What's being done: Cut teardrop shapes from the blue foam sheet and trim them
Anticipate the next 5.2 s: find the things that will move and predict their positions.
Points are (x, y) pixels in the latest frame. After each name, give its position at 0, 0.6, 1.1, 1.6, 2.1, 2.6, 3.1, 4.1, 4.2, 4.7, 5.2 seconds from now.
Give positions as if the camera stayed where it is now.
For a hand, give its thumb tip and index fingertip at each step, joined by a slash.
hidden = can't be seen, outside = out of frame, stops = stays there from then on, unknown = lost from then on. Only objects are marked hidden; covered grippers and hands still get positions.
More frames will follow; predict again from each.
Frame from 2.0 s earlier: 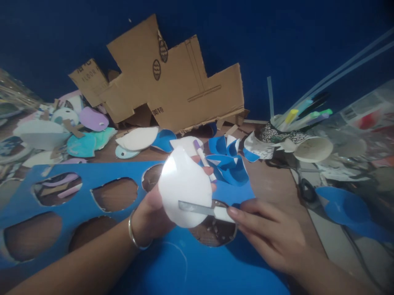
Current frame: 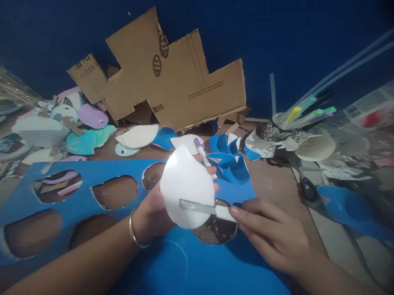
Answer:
white utility knife: (224, 212) (225, 212) (225, 212) (225, 212) (226, 212) (225, 212) (236, 205) (225, 215) stops
right hand: (248, 222)/(230, 210) (248, 220)/(231, 207) (249, 221)/(231, 209) (248, 221)/(231, 208) (250, 221)/(231, 209) (250, 221)/(232, 208) (256, 214)/(240, 201) (251, 222)/(232, 212) stops

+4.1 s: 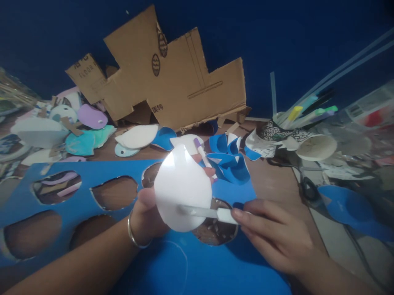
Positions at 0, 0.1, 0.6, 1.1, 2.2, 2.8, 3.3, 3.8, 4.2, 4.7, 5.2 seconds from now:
white teardrop foam piece: (183, 190) (183, 190) (183, 190) (182, 192) (186, 194) (187, 195) (185, 195) (191, 173) stops
white utility knife: (225, 216) (225, 215) (223, 216) (225, 216) (223, 218) (224, 217) (231, 207) (242, 184) (240, 178) (234, 180) (234, 181)
left hand: (141, 186)/(193, 156) (141, 186)/(194, 156) (139, 188)/(198, 159) (139, 189)/(197, 160) (147, 187)/(201, 164) (146, 188)/(204, 164) (142, 189)/(202, 162) (186, 187)/(186, 149) (202, 199)/(179, 162) (201, 195)/(177, 160) (202, 195)/(179, 160)
right hand: (251, 223)/(232, 213) (251, 223)/(233, 213) (250, 224)/(232, 213) (250, 225)/(232, 214) (251, 226)/(230, 216) (251, 225)/(231, 216) (253, 217)/(235, 204) (256, 198)/(244, 183) (253, 192)/(243, 177) (245, 192)/(237, 179) (245, 193)/(237, 179)

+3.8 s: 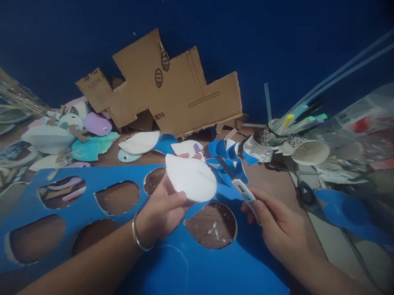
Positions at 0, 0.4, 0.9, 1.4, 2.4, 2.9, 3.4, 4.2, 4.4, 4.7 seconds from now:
white utility knife: (241, 188) (239, 183) (233, 184) stops
left hand: (187, 191)/(186, 155) (202, 203)/(181, 167) (201, 198)/(178, 166) stops
right hand: (254, 202)/(243, 187) (251, 196)/(242, 181) (244, 196)/(236, 183) stops

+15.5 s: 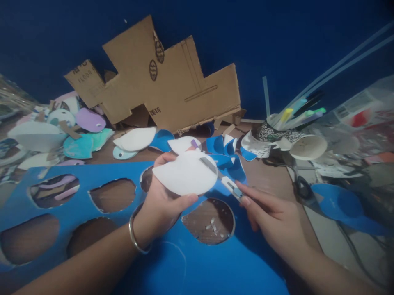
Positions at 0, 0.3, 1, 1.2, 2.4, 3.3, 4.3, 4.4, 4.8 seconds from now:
white utility knife: (230, 185) (230, 186) (230, 185) (230, 186) (229, 187) (228, 189) (225, 191) stops

